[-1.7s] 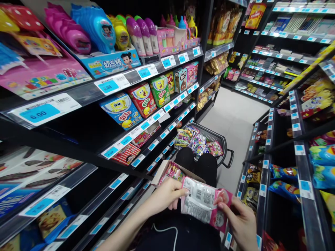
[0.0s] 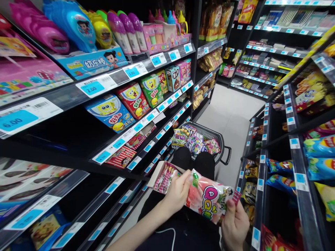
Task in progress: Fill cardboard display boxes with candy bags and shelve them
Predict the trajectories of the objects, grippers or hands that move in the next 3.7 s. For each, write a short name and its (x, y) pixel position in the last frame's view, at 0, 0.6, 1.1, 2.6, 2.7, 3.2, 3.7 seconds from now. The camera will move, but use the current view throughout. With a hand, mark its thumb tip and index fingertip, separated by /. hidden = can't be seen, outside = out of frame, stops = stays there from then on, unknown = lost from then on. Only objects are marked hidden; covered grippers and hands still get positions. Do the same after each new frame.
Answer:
pink peach gummy candy bag: (210, 198) (206, 209) (211, 206) (212, 149) stops
left hand: (192, 175)/(190, 186) (178, 198)/(183, 197) (196, 193)/(202, 180) (178, 188)/(181, 176) (183, 189)/(184, 176) (186, 205)/(184, 204) (171, 176)/(173, 184)
right hand: (227, 200)/(220, 197) (230, 223)/(219, 213) (239, 227)/(229, 209) (215, 148)/(216, 148) (212, 154)/(211, 154) (175, 176)/(168, 171) (187, 179)/(182, 182)

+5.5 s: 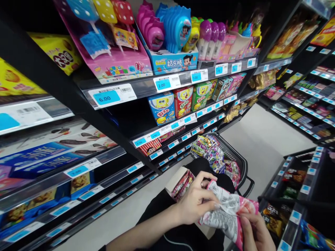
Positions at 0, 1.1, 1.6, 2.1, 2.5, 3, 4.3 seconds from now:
pink peach gummy candy bag: (228, 212) (227, 231) (235, 229) (235, 222) (232, 220) (230, 225) (235, 171)
left hand: (221, 207)/(222, 209) (214, 219)/(211, 219) (209, 204)/(212, 209) (216, 204)/(211, 200) (215, 197)/(208, 204) (208, 183)/(204, 197) (181, 187)/(184, 182)

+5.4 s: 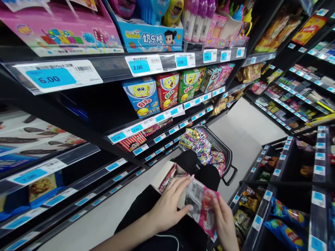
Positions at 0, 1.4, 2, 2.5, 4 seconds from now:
pink peach gummy candy bag: (201, 206) (207, 193) (218, 214) (210, 203) (213, 195)
left hand: (190, 207)/(192, 180) (215, 183)/(224, 169) (231, 229)/(239, 198) (210, 199)/(211, 195) (208, 193)/(195, 195)
right hand: (211, 198)/(203, 196) (210, 198)/(212, 185) (221, 225)/(216, 212) (217, 191)/(213, 195) (224, 203)/(222, 194)

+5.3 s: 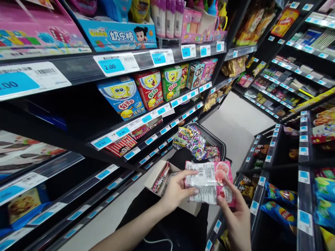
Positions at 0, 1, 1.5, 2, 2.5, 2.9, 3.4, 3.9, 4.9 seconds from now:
pink peach gummy candy bag: (209, 183) (211, 200) (207, 213) (209, 222) (213, 189) (204, 193) (201, 196) (202, 188) (202, 186)
left hand: (200, 194)/(198, 173) (198, 182)/(191, 182) (195, 188)/(193, 188) (184, 203)/(194, 203) (188, 178)/(181, 192) (194, 181)/(190, 183) (185, 167)/(180, 183) (189, 162)/(187, 175) (198, 192)/(198, 184)
right hand: (219, 195)/(224, 179) (228, 200)/(228, 203) (231, 215)/(227, 218) (242, 228)/(231, 210) (223, 198)/(221, 194) (219, 194)/(217, 183) (217, 195)/(211, 194) (219, 185)/(212, 183) (211, 193)/(209, 183)

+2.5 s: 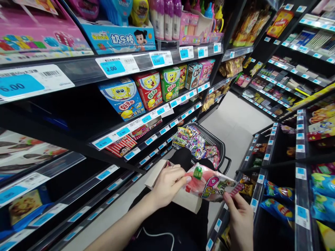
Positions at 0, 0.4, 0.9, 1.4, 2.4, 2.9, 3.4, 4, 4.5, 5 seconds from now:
pink peach gummy candy bag: (212, 185) (203, 188) (201, 191) (202, 184) (202, 180) (203, 182) (213, 205) (208, 196) (233, 181) (210, 153)
pink peach gummy candy bag: hidden hidden hidden hidden hidden hidden (174, 177) (174, 177) (175, 181) (179, 187)
left hand: (188, 175)/(182, 188) (194, 177)/(190, 179) (185, 164)/(180, 180) (189, 160)/(187, 172) (198, 188)/(198, 181) (191, 165)/(195, 179) (195, 214)/(201, 189) (196, 176)/(196, 186) (169, 179)/(173, 172) (182, 193)/(178, 179)
right hand: (222, 194)/(220, 190) (218, 190)/(216, 180) (217, 190)/(210, 190) (218, 181)/(212, 180) (211, 189)/(209, 180) (215, 187)/(211, 181) (228, 205)/(225, 199) (222, 190)/(218, 193) (241, 177)/(238, 178) (217, 154)/(218, 154)

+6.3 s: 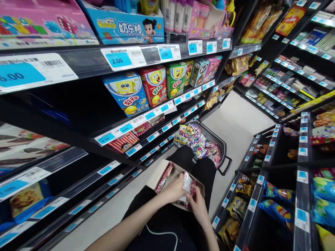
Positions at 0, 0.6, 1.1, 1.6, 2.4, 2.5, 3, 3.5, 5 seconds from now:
pink peach gummy candy bag: (187, 190) (208, 199) (212, 202) (209, 195) (210, 201) (209, 200) (209, 200) (212, 202) (216, 210)
left hand: (183, 191)/(186, 182) (196, 205)/(197, 175) (198, 204)/(199, 189) (201, 192)/(202, 194) (198, 200)/(198, 174) (197, 200)/(199, 172) (197, 200)/(202, 195) (198, 185)/(195, 192) (204, 191)/(199, 202)
right hand: (189, 193)/(190, 186) (216, 209)/(235, 189) (219, 212)/(220, 199) (221, 197)/(218, 201) (224, 201)/(222, 206) (223, 200)/(221, 206) (226, 198)/(225, 206) (230, 201)/(228, 207) (237, 213)/(232, 217)

